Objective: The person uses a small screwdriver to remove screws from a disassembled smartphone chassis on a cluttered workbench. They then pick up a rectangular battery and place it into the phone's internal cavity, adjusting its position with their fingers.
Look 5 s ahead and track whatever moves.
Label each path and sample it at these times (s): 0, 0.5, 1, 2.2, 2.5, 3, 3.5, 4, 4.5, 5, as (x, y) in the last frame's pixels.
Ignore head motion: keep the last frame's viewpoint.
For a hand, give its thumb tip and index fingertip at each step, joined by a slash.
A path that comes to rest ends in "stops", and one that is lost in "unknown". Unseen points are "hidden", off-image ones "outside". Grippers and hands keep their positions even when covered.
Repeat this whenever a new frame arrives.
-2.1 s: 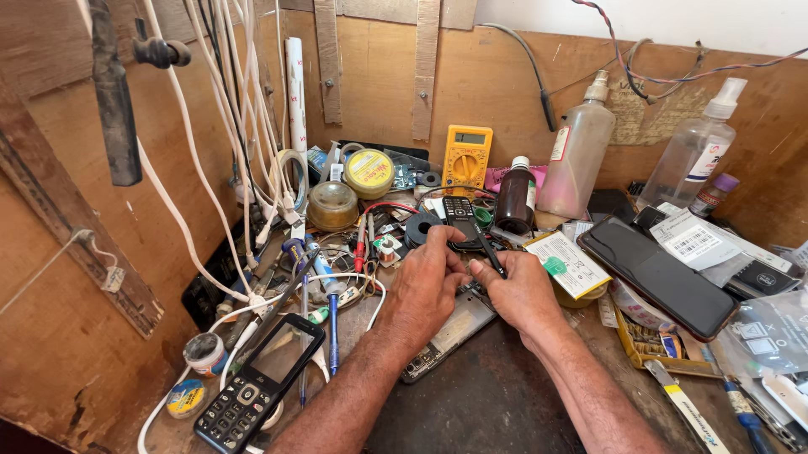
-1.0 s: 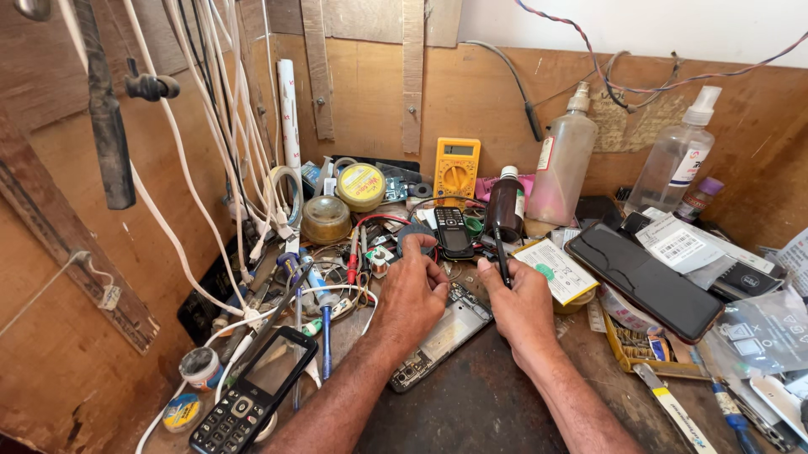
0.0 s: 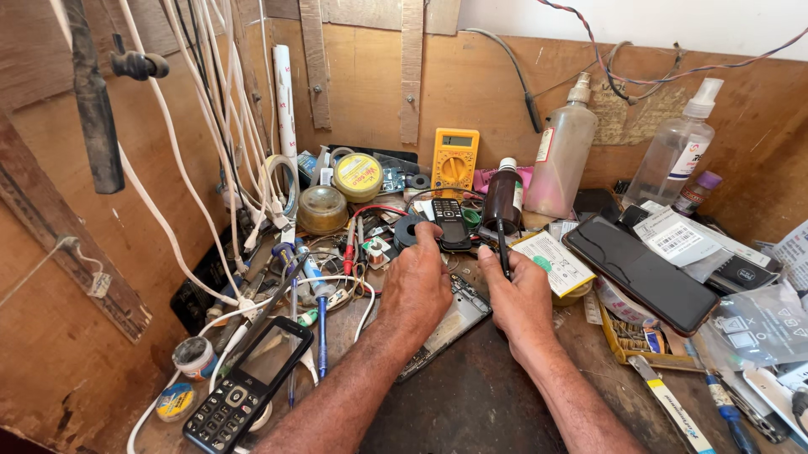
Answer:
black tweezers: (502, 247) (523, 248) (547, 265) (514, 286) (512, 286) (509, 285) stops
right hand: (483, 250)/(481, 272) (526, 229)/(500, 249) (545, 254)/(527, 261) (485, 284)/(487, 279) stops

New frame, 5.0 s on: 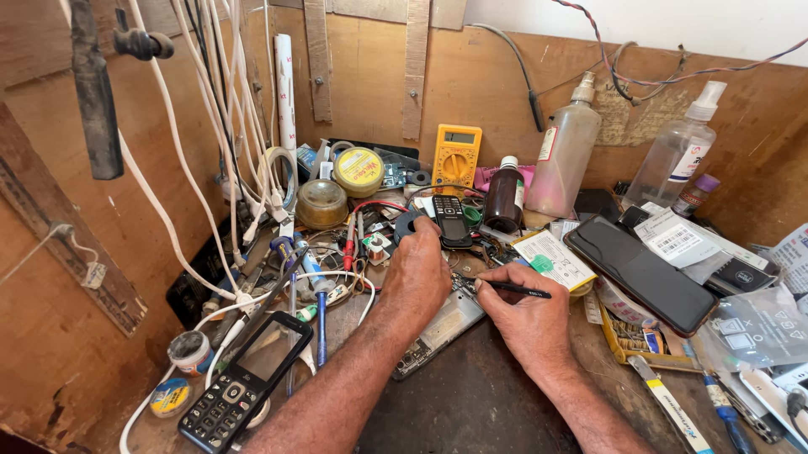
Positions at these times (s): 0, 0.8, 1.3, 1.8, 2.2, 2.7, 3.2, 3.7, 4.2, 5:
left hand: (441, 258)/(431, 232) (442, 259)/(427, 240) (438, 267)/(431, 242) (440, 266)/(431, 242) (442, 265)/(432, 244) stops

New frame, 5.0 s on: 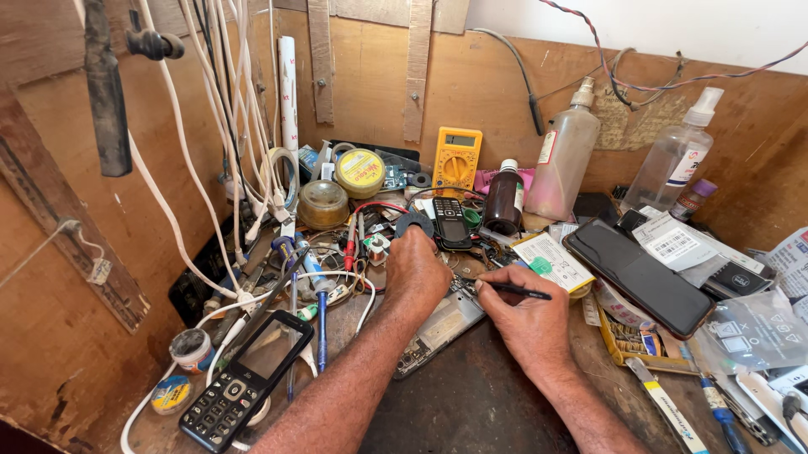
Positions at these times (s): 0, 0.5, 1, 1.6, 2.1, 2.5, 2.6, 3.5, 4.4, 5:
left hand: (440, 271)/(430, 252) (440, 266)/(430, 250) (438, 270)/(432, 254) (445, 276)/(435, 269) (437, 279)/(431, 265) (435, 271)/(428, 243) (435, 271)/(425, 237) (427, 264)/(413, 233) stops
right hand: (482, 287)/(482, 281) (482, 287)/(481, 280) (485, 282)/(488, 277) (486, 279)/(493, 272) (488, 276)/(494, 271) (488, 276)/(494, 271) (488, 277)/(494, 271) (485, 277)/(493, 272) (487, 276)/(494, 271) (487, 273)/(488, 266)

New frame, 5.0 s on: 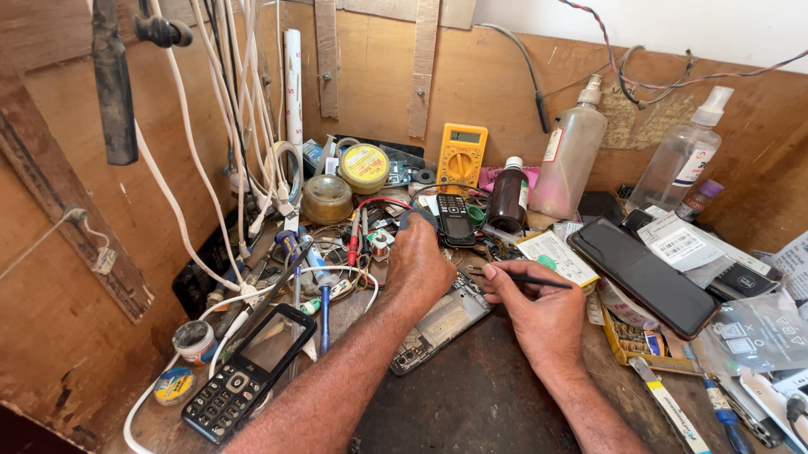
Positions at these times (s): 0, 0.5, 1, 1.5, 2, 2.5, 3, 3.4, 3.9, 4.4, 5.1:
right hand: (490, 270)/(491, 264) (490, 277)/(491, 269) (485, 283)/(486, 277) stops

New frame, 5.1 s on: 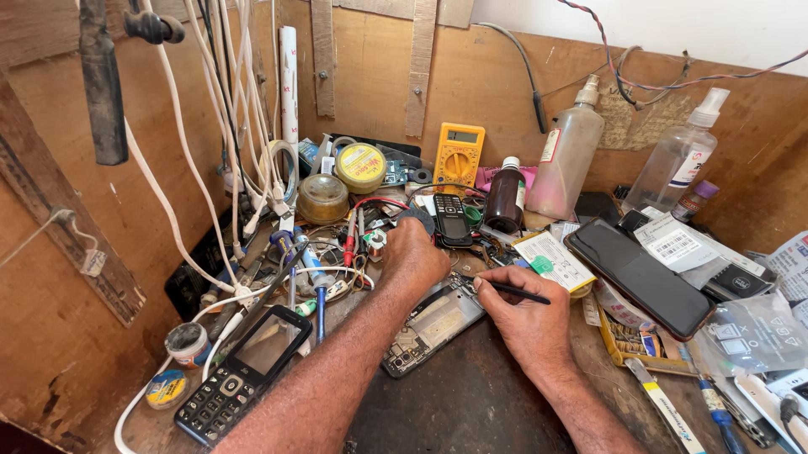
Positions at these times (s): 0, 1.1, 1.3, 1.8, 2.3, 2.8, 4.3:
black tweezers: (505, 288) (509, 286) (509, 286) (510, 287) (507, 287) (505, 286) (510, 268)
right hand: (479, 285)/(478, 277) (483, 282)/(482, 276) (482, 282)/(482, 277) (482, 283)/(483, 278) (482, 284)/(481, 278) (480, 282)/(479, 277) (485, 268)/(484, 265)

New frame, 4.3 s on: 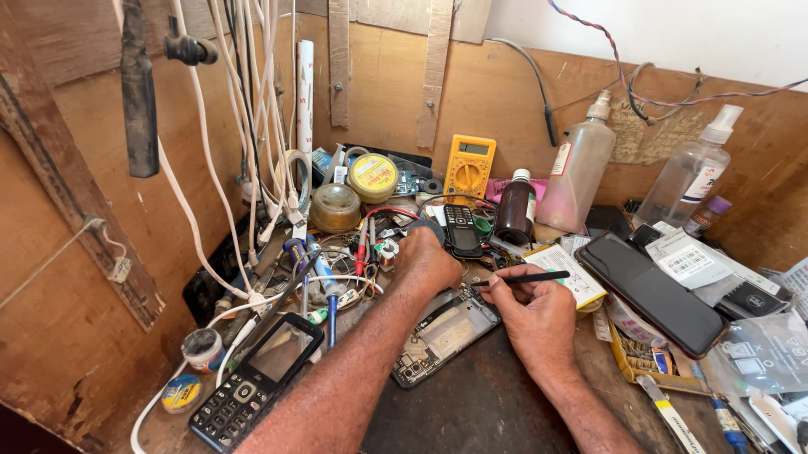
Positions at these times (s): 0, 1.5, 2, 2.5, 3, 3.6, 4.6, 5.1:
left hand: (461, 282)/(423, 250) (456, 283)/(438, 269) (456, 282)/(439, 270) (455, 282)/(441, 270) (455, 283)/(437, 270) (458, 282)/(434, 260) (456, 283)/(432, 263) (456, 282)/(438, 269)

